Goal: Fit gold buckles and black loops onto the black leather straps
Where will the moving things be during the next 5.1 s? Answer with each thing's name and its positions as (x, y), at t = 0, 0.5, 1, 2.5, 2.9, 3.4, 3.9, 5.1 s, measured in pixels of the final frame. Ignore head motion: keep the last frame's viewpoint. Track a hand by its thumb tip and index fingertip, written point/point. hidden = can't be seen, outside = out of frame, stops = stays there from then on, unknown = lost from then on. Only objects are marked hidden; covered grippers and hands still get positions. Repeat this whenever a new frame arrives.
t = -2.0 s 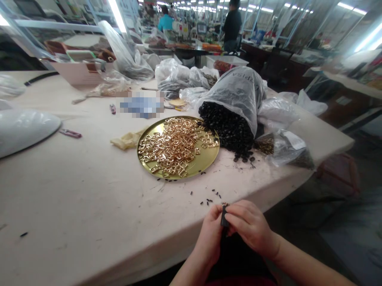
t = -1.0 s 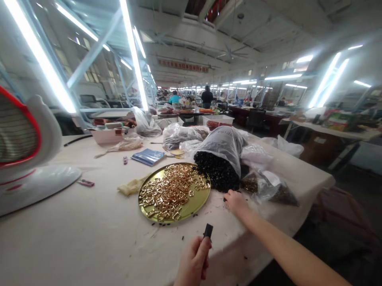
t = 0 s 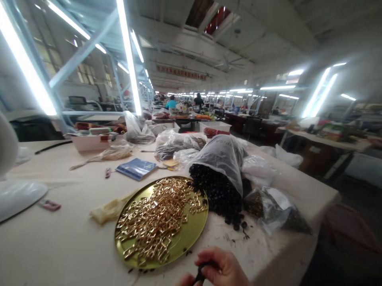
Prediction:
black leather strap: (200, 275) outside outside outside outside outside outside outside

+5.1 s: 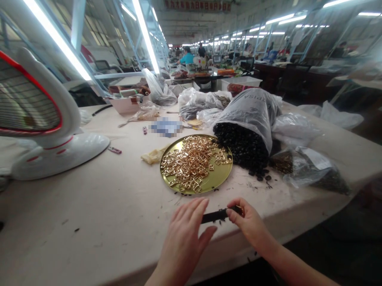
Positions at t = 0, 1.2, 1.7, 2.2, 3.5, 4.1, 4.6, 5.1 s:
black leather strap: (213, 216) (224, 244) (219, 236) (218, 237) (225, 246) (221, 264) outside outside
gold buckle: hidden hidden hidden (231, 228) hidden (230, 250) outside hidden
left hand: (209, 225)/(207, 202) (223, 250)/(225, 243) (215, 244)/(216, 246) (216, 244)/(216, 247) (223, 251)/(223, 259) (217, 273)/(219, 276) outside outside
right hand: (228, 211)/(229, 210) (234, 248)/(231, 245) (230, 234)/(227, 232) (227, 237)/(227, 233) (225, 267)/(215, 245) (239, 275)/(227, 245) outside outside

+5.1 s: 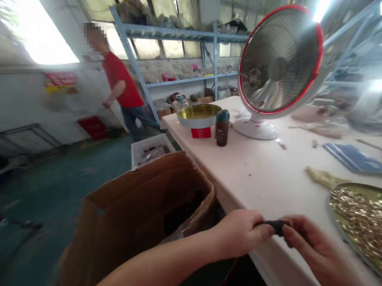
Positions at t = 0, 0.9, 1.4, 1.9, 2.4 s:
black leather strap: (273, 227) (275, 224) outside (261, 249) (213, 180)
left hand: (274, 231)/(268, 238) (279, 228)/(285, 236) outside (274, 265)/(269, 248) (216, 180)/(217, 185)
right hand: (284, 232)/(279, 229) (285, 217)/(283, 233) unknown

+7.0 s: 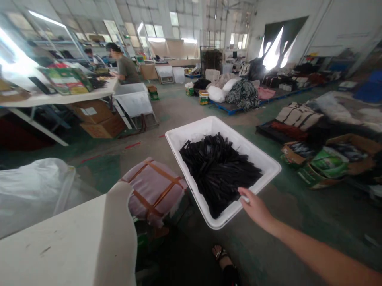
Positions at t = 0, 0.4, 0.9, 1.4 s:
right hand: (244, 200)/(238, 191) (232, 167)/(234, 162) (225, 175)/(230, 169) (215, 174)/(221, 174)

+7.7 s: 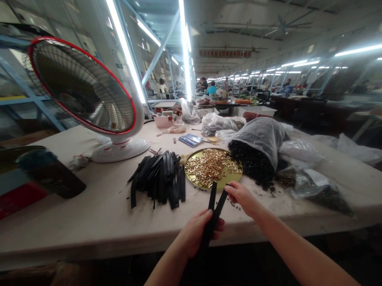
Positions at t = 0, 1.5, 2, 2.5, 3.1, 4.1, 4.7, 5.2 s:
black leather strap: (209, 216) (230, 205) (232, 205) (232, 207) (232, 207) (227, 205) (217, 187) (213, 187)
small black loop: hidden hidden hidden hidden (243, 182) (236, 198) hidden hidden
left hand: (212, 207)/(217, 210) (231, 194)/(234, 193) (234, 195)/(236, 196) (235, 196)/(234, 197) (235, 196)/(233, 195) (226, 207)/(225, 211) (221, 186)/(220, 194) (220, 185)/(216, 189)
right hand: (225, 185)/(227, 189) (245, 186)/(244, 189) (250, 174)/(250, 171) (251, 175)/(252, 174) (245, 180)/(243, 178) (238, 197)/(237, 195) (228, 176)/(227, 177) (226, 170)/(223, 170)

